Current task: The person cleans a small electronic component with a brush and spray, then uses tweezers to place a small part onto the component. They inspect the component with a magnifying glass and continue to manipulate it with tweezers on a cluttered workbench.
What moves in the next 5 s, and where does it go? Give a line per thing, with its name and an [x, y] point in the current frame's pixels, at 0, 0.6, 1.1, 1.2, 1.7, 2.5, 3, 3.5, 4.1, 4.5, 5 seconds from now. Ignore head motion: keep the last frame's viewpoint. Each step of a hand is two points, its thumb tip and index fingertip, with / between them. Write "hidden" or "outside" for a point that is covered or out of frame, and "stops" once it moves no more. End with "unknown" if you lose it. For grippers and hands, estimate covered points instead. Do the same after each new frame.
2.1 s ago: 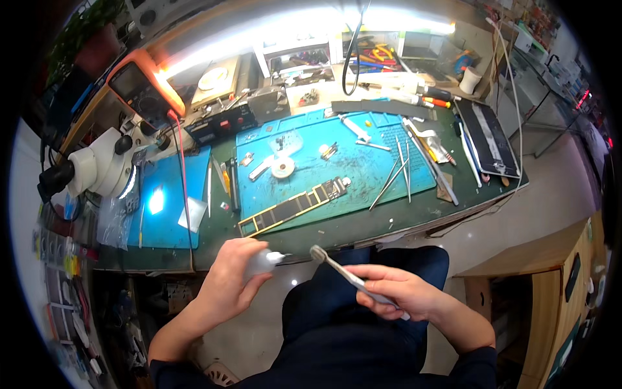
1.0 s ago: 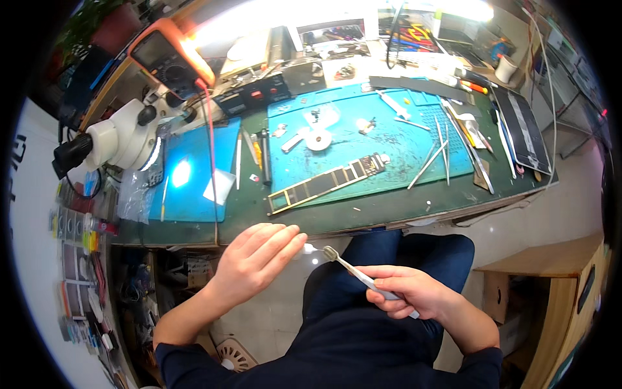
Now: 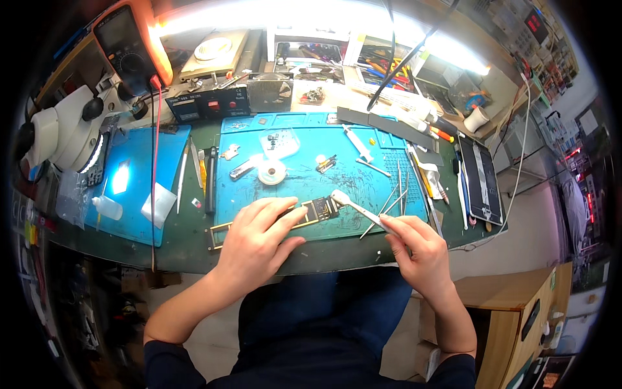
white toothbrush: [371, 217] [364, 217] [361, 211] [362, 214] [359, 210] [362, 211] [366, 213] [440, 184] [449, 206] stops
long narrow circuit board: [277, 221] [276, 220] [275, 220] [275, 220] [274, 219] [274, 220] [275, 219] [278, 217] [316, 205] [327, 257] [326, 321]
wide-open metal tweezers: [383, 212] [383, 212] [383, 212] [383, 212] [383, 212] [383, 212] [383, 212] [383, 212] [383, 212] [412, 220] [407, 219]
right hand: [391, 236]/[384, 218] [388, 230]/[377, 217] [391, 227]/[377, 212] [391, 228]/[378, 214] [394, 225]/[380, 211] [394, 224]/[380, 209] [392, 229]/[378, 216] [448, 205]/[449, 192] [409, 229]/[398, 210] [412, 219]/[407, 206] [377, 315]/[357, 290]

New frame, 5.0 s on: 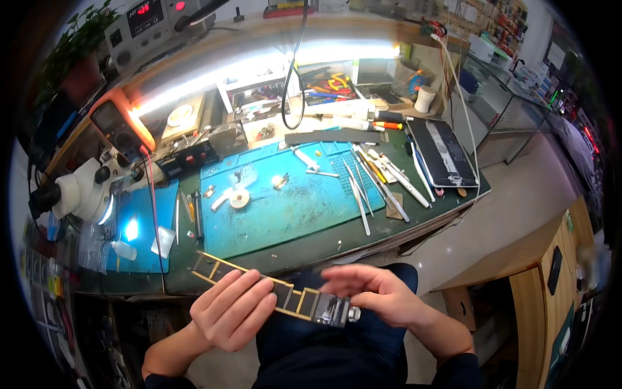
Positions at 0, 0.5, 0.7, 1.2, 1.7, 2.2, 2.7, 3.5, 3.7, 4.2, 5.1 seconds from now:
long narrow circuit board: [275, 293] [267, 304] [262, 295] [272, 229] [277, 224] [312, 248] [280, 240] [278, 237] [277, 235] [277, 235] [274, 245]
white multi-head charging cable: [478, 190] [478, 190] [478, 190] [466, 184] [475, 195] [471, 201] [471, 210] [442, 224] [414, 232] [431, 236] [434, 230]
left hand: [263, 299]/[271, 293] [259, 307]/[264, 305] [253, 301]/[260, 298] [264, 243]/[271, 230] [248, 236]/[260, 221] [310, 265]/[333, 241] [277, 258]/[293, 227] [281, 245]/[294, 223] [334, 272]/[350, 257] [369, 293]/[372, 283] [304, 265]/[321, 234]
right hand: [346, 296]/[322, 277] [332, 305]/[308, 318] [312, 315]/[302, 318] [450, 104]/[445, 88] [480, 82]/[484, 82] [456, 229]/[442, 232] [465, 266]/[463, 264] [483, 343]/[482, 338] [449, 306]/[458, 287] [371, 299]/[371, 289] [358, 267]/[358, 259]

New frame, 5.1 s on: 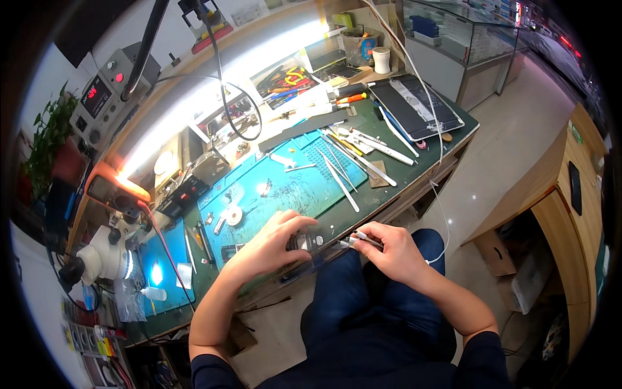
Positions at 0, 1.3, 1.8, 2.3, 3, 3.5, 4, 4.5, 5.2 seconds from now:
left hand: [308, 258]/[315, 225] [316, 247]/[316, 241] stops
right hand: [357, 245]/[357, 237] [335, 244]/[336, 238] [333, 246]/[333, 240] [326, 248]/[328, 242] [327, 249]/[328, 239] [325, 247]/[326, 239] [325, 247]/[324, 238] [324, 246]/[327, 241] [323, 250]/[326, 243]

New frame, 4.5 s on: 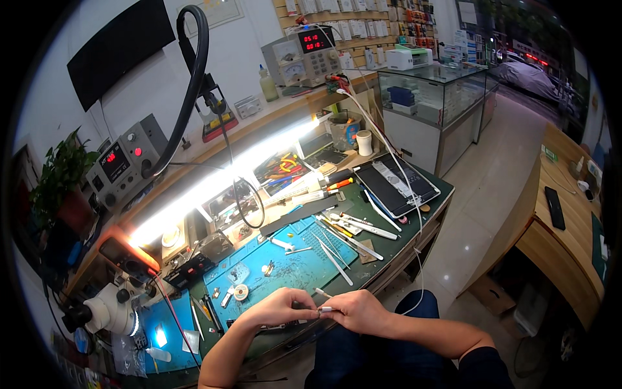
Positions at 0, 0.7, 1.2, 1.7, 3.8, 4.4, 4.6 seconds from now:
long narrow circuit board: [275, 320] [275, 321] [276, 323] [278, 323] [266, 308] [265, 312] [265, 323]
white multi-head charging cable: [416, 251] [416, 251] [415, 250] [412, 254] [419, 225] [410, 258] [410, 258]
left hand: [315, 317]/[313, 314] [314, 318]/[313, 315] [314, 319]/[314, 314] [316, 320]/[314, 316] [292, 295]/[293, 284] [281, 306]/[284, 287] [278, 312]/[273, 301]
right hand: [324, 315]/[326, 311] [323, 318]/[325, 313] [338, 308]/[327, 296] [329, 312]/[342, 312] [356, 198]/[354, 184] [331, 253]/[327, 241] [334, 248]/[331, 241]

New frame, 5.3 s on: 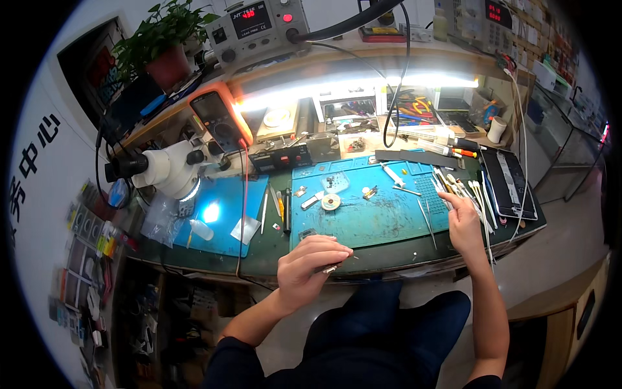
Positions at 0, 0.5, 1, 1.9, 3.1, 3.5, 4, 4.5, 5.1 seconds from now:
small translucent squeeze bottle: [201, 230] [201, 230] [201, 230] [201, 230] [282, 290] [281, 290] [200, 232] [200, 227] [205, 227]
long narrow circuit board: [326, 265] [335, 257] [351, 227] [358, 226] stops
slim metal tweezers: [445, 201] [442, 208] [444, 214] stops
blue toothbrush: [491, 194] [491, 194] [490, 197] [492, 169] [343, 320] [335, 312] [322, 301] [502, 344] [525, 276]
left hand: [340, 262]/[345, 254] [349, 264]/[366, 249] [386, 234]/[399, 208] [210, 236]/[185, 228] [280, 294]/[290, 287] [280, 294]/[289, 286] [200, 238]/[187, 227] [192, 227]/[184, 218] [175, 229]/[170, 222]
right hand: [451, 211]/[442, 195] [446, 222]/[444, 205] [494, 208]/[494, 203] [501, 180]/[502, 176] [356, 323]/[338, 316] unknown

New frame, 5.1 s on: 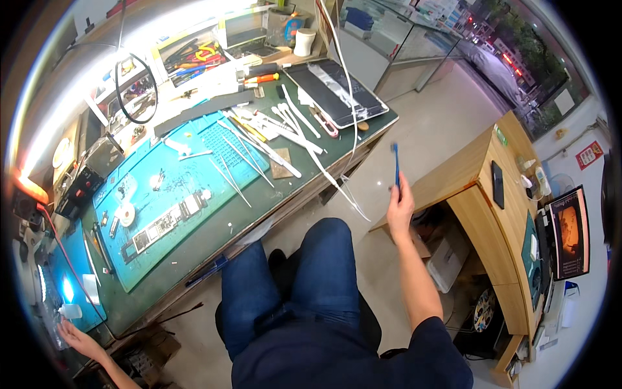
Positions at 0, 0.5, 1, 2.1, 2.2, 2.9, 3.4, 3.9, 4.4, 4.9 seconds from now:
blue toothbrush: [398, 175] [392, 164] [417, 216] [237, 278] [226, 319] [232, 296] [227, 328] [225, 327] [224, 326] [186, 357]
aerosol can with red straw: hidden hidden hidden hidden hidden [93, 381] [138, 374] [137, 371] [138, 371] hidden
right hand: [394, 191]/[398, 175] [393, 177]/[397, 163] [417, 220]/[417, 212] [277, 303]/[247, 284] [268, 322]/[236, 317] [265, 305]/[240, 292] [242, 326]/[223, 325] unknown

